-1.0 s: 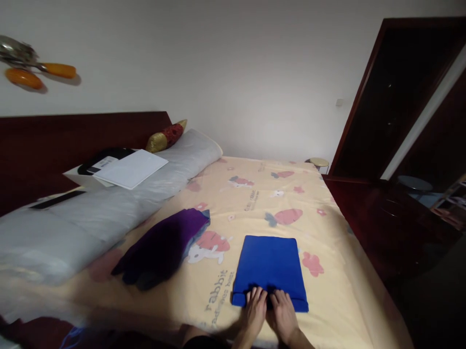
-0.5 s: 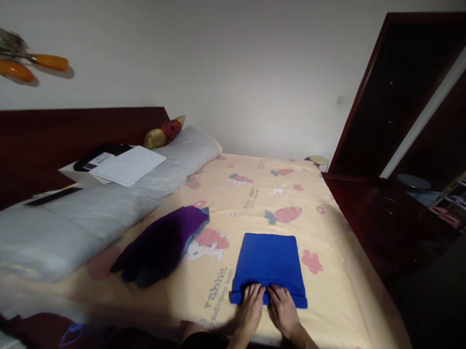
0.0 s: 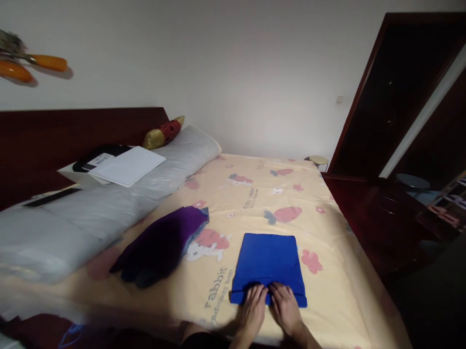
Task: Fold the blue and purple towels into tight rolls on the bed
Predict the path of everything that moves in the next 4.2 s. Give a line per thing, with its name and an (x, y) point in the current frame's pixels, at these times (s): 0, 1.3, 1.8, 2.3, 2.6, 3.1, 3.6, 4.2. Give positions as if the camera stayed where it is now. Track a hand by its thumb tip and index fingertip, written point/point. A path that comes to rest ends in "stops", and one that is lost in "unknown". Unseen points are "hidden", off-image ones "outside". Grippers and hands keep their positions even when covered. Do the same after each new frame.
left hand: (255, 298)/(263, 287) (240, 286)/(242, 275) (241, 309)/(252, 293) (246, 285)/(252, 279) (256, 286)/(263, 278) (251, 284)/(257, 277) (255, 282)/(260, 275) (261, 277)/(266, 273)
right hand: (277, 298)/(273, 286) (295, 292)/(293, 278) (295, 306)/(288, 295) (294, 290)/(288, 286) (277, 290)/(268, 281) (277, 288)/(272, 277) (276, 284)/(272, 276) (272, 279)/(267, 272)

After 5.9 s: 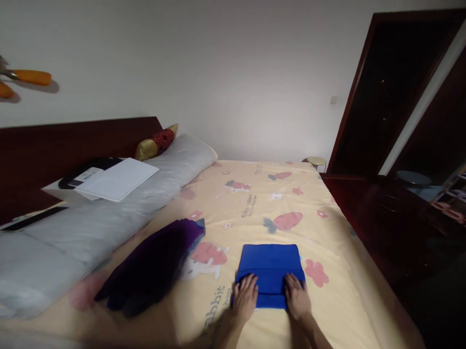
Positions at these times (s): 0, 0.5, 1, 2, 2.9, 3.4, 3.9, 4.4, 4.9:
left hand: (253, 287)/(257, 277) (249, 315)/(258, 298) (248, 303)/(256, 292) (250, 288)/(255, 278) (246, 283)/(250, 274) (249, 282)/(251, 271) (250, 279)/(252, 268) (256, 278)/(258, 269) (260, 280)/(263, 269)
right hand: (286, 289)/(282, 278) (294, 312)/(286, 299) (298, 302)/(291, 299) (274, 292)/(269, 282) (292, 283)/(290, 276) (290, 281)/(291, 271) (289, 279)/(289, 269) (286, 278)/(285, 271) (285, 275)/(283, 272)

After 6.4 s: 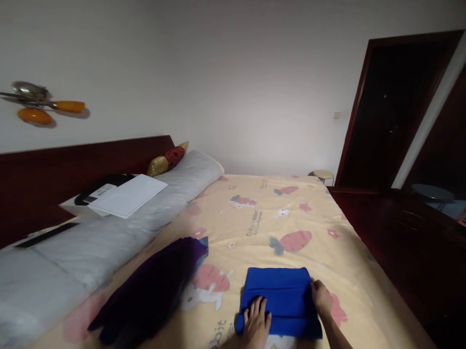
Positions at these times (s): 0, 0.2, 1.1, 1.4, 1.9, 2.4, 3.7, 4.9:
blue towel: (279, 302) (278, 301) (277, 300) (276, 312) (277, 307) stops
left hand: (267, 315)/(266, 299) (265, 314)/(266, 299) (249, 329)/(261, 318) (249, 332)/(258, 326) (261, 334)/(274, 320) (263, 328)/(272, 315) (253, 316)/(254, 304) (251, 340)/(263, 319)
right hand: (311, 281)/(311, 289) (314, 282)/(313, 284) (303, 334)/(295, 322) (306, 344)/(295, 326) (289, 342)/(275, 322) (284, 334)/(279, 317) (298, 315)/(299, 301) (304, 338)/(296, 320)

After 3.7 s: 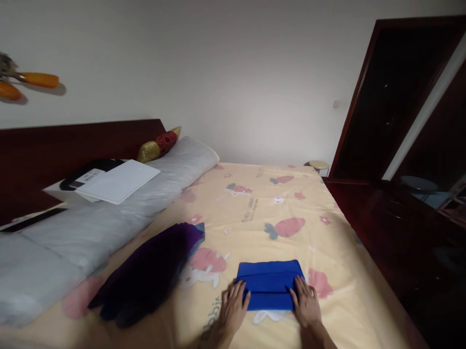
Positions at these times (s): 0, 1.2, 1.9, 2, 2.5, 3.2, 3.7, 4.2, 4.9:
blue towel: (270, 286) (269, 284) (268, 295) (268, 294) stops
left hand: (248, 293)/(248, 282) (245, 313)/(257, 295) (251, 309)/(257, 296) (256, 312)/(263, 296) (242, 311)/(248, 295) (249, 306)/(254, 292) (248, 302)/(249, 288) (246, 295)/(244, 281) (247, 305)/(250, 288)
right hand: (289, 290)/(290, 279) (293, 309)/(287, 295) (287, 312)/(283, 297) (281, 313)/(275, 294) (293, 306)/(290, 289) (283, 304)/(281, 290) (286, 298)/(286, 285) (291, 290)/(292, 279) (293, 287)/(295, 275)

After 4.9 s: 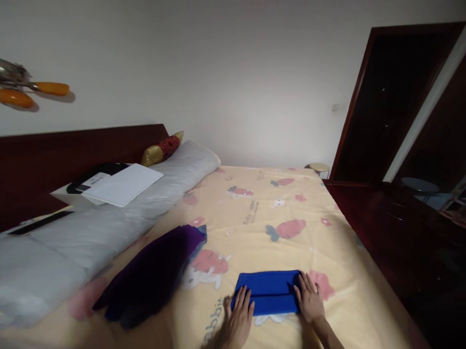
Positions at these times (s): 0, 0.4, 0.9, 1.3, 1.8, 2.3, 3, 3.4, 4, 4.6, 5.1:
blue towel: (270, 293) (271, 292) (271, 292) (271, 293) (271, 293) (269, 296) (268, 296) (268, 293) (281, 296) (295, 331) (294, 335)
left hand: (250, 306)/(253, 289) (242, 320)/(252, 300) (248, 303)/(254, 291) (256, 310)/(264, 290) (242, 312)/(253, 290) (242, 299)/(249, 286) (258, 309)/(264, 280) (234, 312)/(242, 283) (257, 318)/(260, 301) outside/(293, 324) outside/(289, 329)
right hand: (296, 288)/(297, 277) (298, 313)/(293, 299) (294, 303)/(288, 291) (287, 310)/(279, 288) (295, 305)/(289, 290) (294, 298)/(285, 282) (274, 309)/(269, 281) (296, 302)/(292, 280) (302, 290)/(294, 276) (298, 344)/(290, 315) (295, 346)/(291, 319)

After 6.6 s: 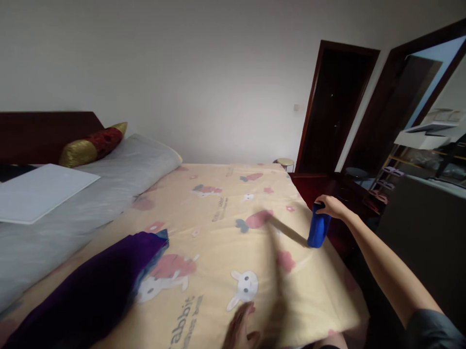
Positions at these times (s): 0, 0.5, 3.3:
blue towel: (318, 226) (323, 252) (321, 258)
right hand: (318, 211)/(315, 204) (341, 278)/(333, 271) (325, 277)/(325, 270)

